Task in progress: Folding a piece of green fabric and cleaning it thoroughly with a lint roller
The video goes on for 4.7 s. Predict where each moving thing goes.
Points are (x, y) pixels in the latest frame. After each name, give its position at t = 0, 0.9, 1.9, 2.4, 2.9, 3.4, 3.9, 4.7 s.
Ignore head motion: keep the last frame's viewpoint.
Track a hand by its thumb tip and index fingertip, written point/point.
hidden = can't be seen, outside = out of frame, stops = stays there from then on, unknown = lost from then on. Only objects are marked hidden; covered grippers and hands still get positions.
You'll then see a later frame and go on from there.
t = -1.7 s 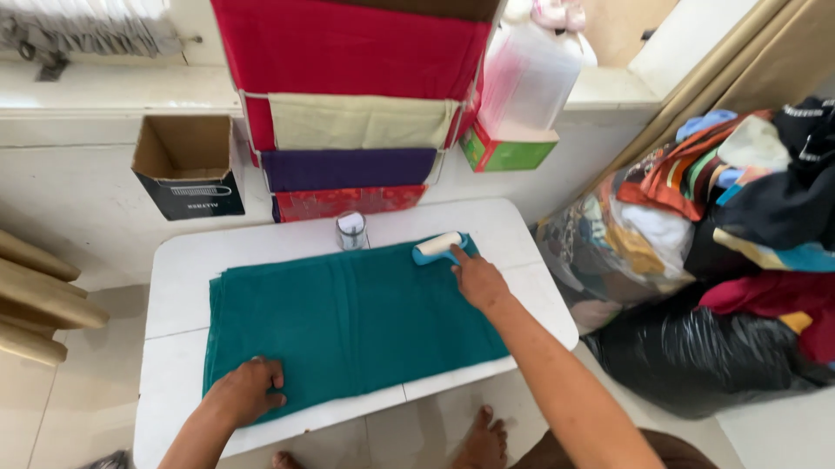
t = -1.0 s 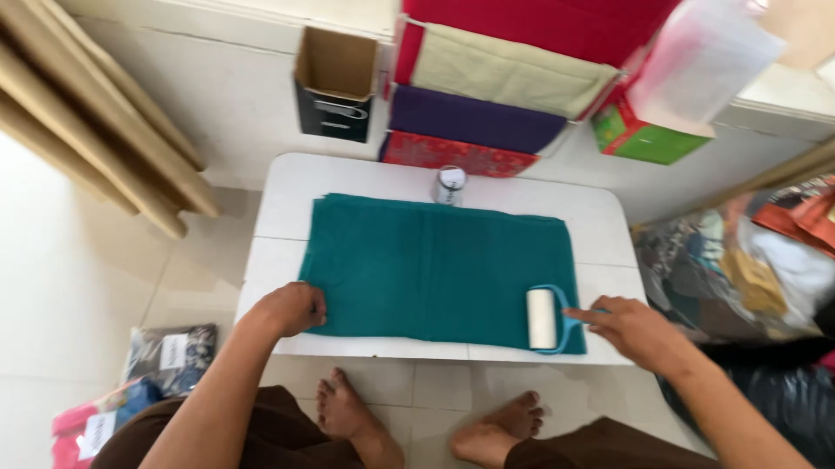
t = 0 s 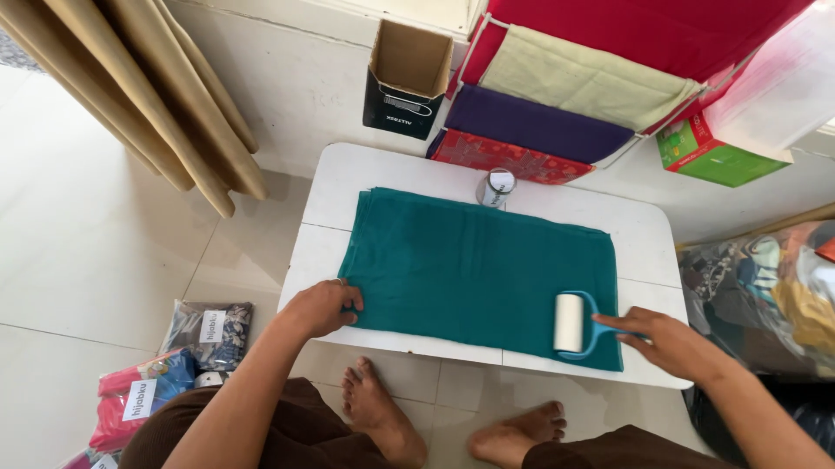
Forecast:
blue lint roller: (582, 326) (349, 220) (541, 268) (360, 201) (594, 267) (605, 319) (598, 241) (564, 329)
left hand: (353, 317)/(356, 310) (367, 335)/(364, 315) (395, 337)/(395, 313) (389, 344)/(395, 319) (379, 319)/(376, 290) (379, 318)/(377, 293) (377, 316)/(376, 293) (351, 295)/(352, 281)
right hand: (617, 330)/(588, 313) (379, 226)/(362, 208) (575, 275)/(554, 257) (385, 205)/(370, 191) (622, 280)/(605, 260) (620, 342)/(621, 321) (610, 255)/(613, 238) (599, 341)/(576, 322)

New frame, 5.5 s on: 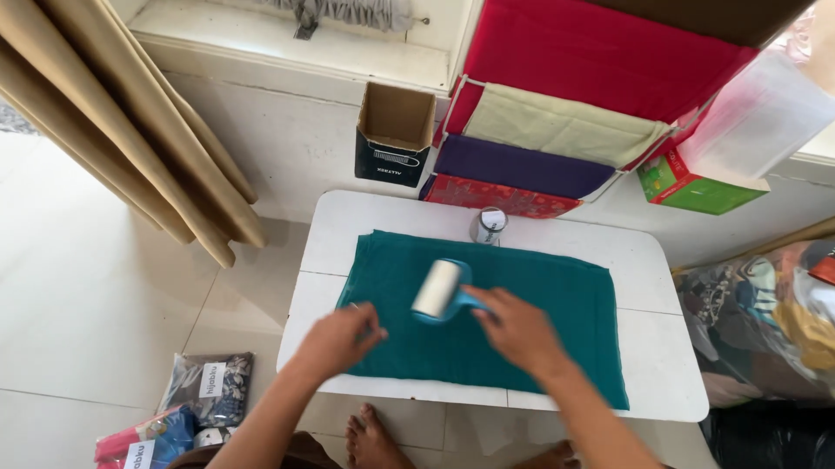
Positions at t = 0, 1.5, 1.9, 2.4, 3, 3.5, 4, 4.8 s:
blue lint roller: (447, 293) (609, 323) (581, 270) (587, 400) (602, 321) (610, 391) (566, 263) (515, 257)
left hand: (377, 334)/(371, 328) (387, 365)/(381, 355) (382, 363)/(377, 358) (380, 362)/(376, 358) (377, 360)/(375, 353) (386, 349)/(383, 340) (379, 354)/(377, 343) (379, 358)/(377, 343)
right hand: (476, 315)/(461, 293) (648, 348)/(636, 319) (579, 293)/(593, 276) (585, 422)/(598, 398) (606, 344)/(612, 333) (622, 423)/(624, 396) (564, 279)/(572, 272) (526, 290)/(528, 270)

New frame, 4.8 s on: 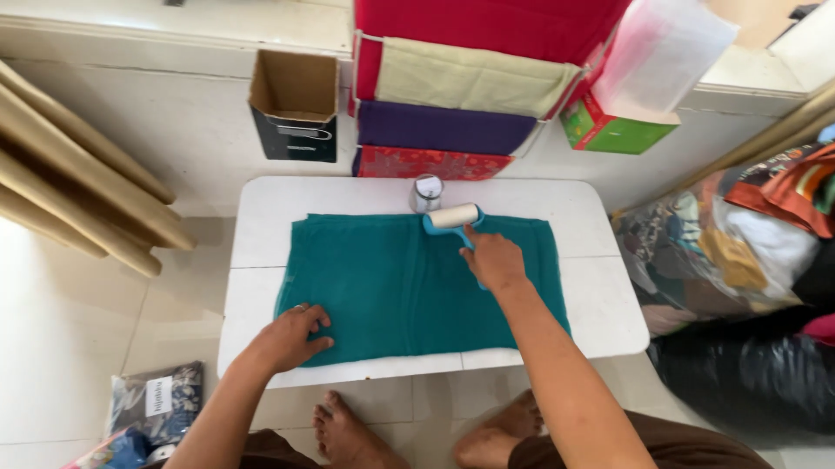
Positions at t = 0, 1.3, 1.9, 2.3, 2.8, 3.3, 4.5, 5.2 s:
blue lint roller: (454, 223) (399, 288) (368, 241) (380, 310) (341, 247) (338, 362) (304, 215) (322, 93)
left hand: (327, 344)/(324, 330) (317, 337)/(316, 332) (299, 332)/(296, 327) (288, 334)/(292, 325) (276, 335)/(284, 326) (245, 317)/(265, 304) (254, 310)/(262, 296) (308, 326)/(307, 314)
right hand: (468, 254)/(469, 234) (395, 332)/(405, 297) (379, 276)/(379, 253) (374, 354)/(386, 322) (350, 279)/(352, 256) (327, 412)/(342, 367) (343, 260)/(332, 218) (475, 177)/(495, 142)

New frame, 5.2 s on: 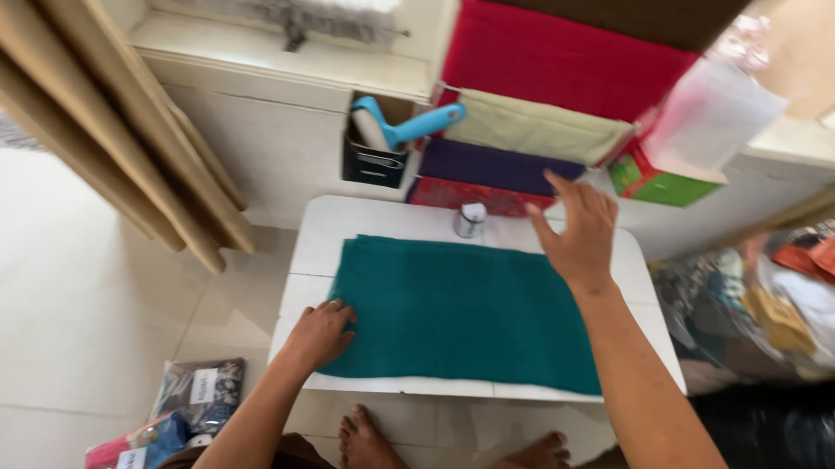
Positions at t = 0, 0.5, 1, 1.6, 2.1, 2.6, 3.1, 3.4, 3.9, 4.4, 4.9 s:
teal green fabric: (466, 313) (466, 313) (464, 315) (498, 317) (452, 317) stops
blue lint roller: (394, 126) (394, 126) (394, 126) (394, 126) (394, 126) (394, 126) (394, 126) (380, 123) (467, 88) (499, 319) (504, 336)
left hand: (349, 333)/(349, 322) (522, 414)/(518, 381) (579, 380)/(583, 380) (557, 355)/(559, 355) (381, 360)/(360, 357) (444, 345)/(427, 287) (364, 320)/(348, 291) (380, 334)/(400, 306) (390, 337)/(395, 307) (399, 377)/(420, 310) (389, 379)/(410, 308)
right hand: (526, 210)/(546, 180) (582, 282)/(596, 291) (569, 269)/(579, 279) (568, 239)/(579, 230) (420, 237)/(435, 226) (471, 317)/(485, 281) (439, 204)/(428, 179) (428, 122)/(397, 108) (500, 150)/(503, 113) (505, 346)/(509, 325) (513, 354)/(514, 336)

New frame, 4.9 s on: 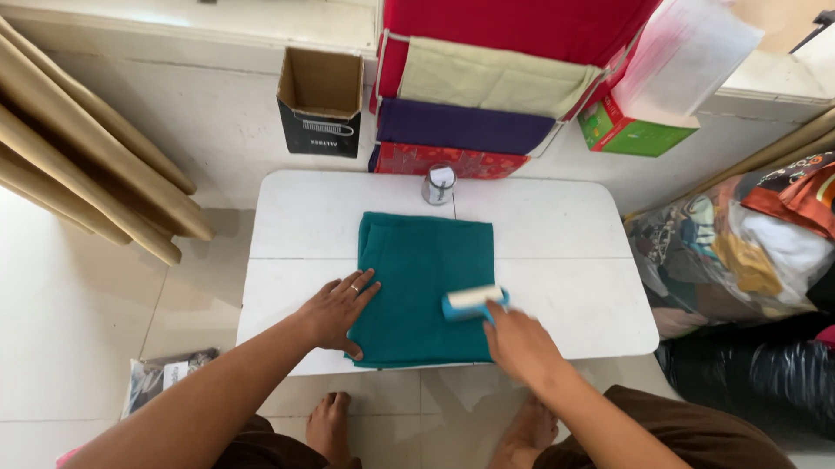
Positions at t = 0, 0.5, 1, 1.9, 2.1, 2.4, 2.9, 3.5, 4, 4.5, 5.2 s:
blue lint roller: (478, 305) (486, 333) (358, 327) (367, 226) (390, 227) (501, 264) (484, 302) (532, 329) (385, 294) (462, 313) (350, 357)
left hand: (361, 360)/(378, 285) (356, 335)/(372, 276) (317, 287)/(344, 264) (360, 347)/(360, 330) (363, 346)/(363, 330) (360, 343)/(364, 330) (362, 337)/(371, 323) (361, 331)/(368, 314) (332, 274)/(325, 272) (312, 284)/(308, 269) (324, 285)/(321, 271)
right hand: (487, 323)/(488, 304) (521, 346)/(497, 330) (393, 328)/(375, 322) (386, 239)/(376, 220) (418, 246)/(405, 227) (532, 277)/(513, 260) (503, 335)/(498, 308) (562, 357)/(541, 328) (420, 316)/(400, 297) (499, 328)/(478, 312) (395, 361)/(374, 355)

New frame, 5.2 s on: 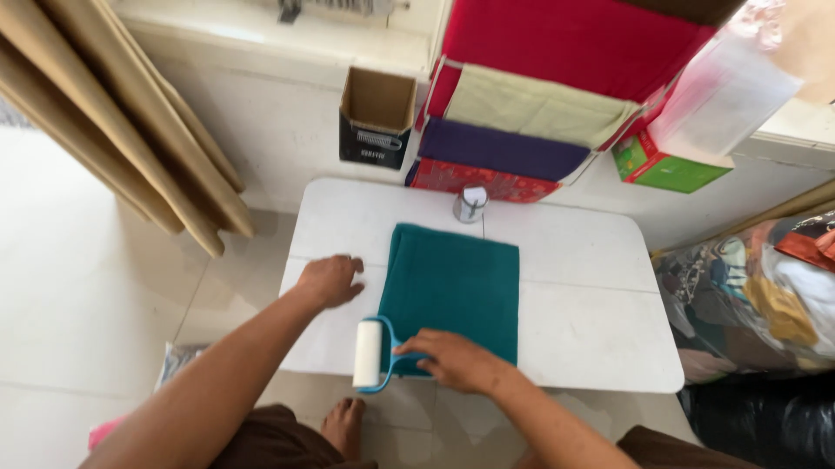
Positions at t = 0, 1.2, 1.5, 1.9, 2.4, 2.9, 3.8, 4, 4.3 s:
teal green fabric: (451, 298) (451, 298) (451, 298) (451, 298) (451, 298) (451, 298) (461, 332) (466, 323) (463, 305)
blue lint roller: (380, 354) (485, 293) (525, 279) (417, 237) (394, 69) (390, 103) stops
left hand: (359, 284)/(357, 270) (358, 300)/(359, 298) (381, 317)/(389, 307) (381, 326)/(386, 315) (382, 330)/(388, 314) (372, 317)/(391, 306) (408, 390)/(413, 384) (410, 363)/(414, 353) (414, 279)/(418, 277)
right hand: (424, 362)/(404, 354) (517, 301)/(500, 289) (551, 287)/(538, 277) (445, 254)/(432, 240) (421, 122)/(410, 99) (465, 297)/(478, 256) (534, 400)/(531, 396) (538, 363)/(534, 359) (533, 296)/(526, 297)

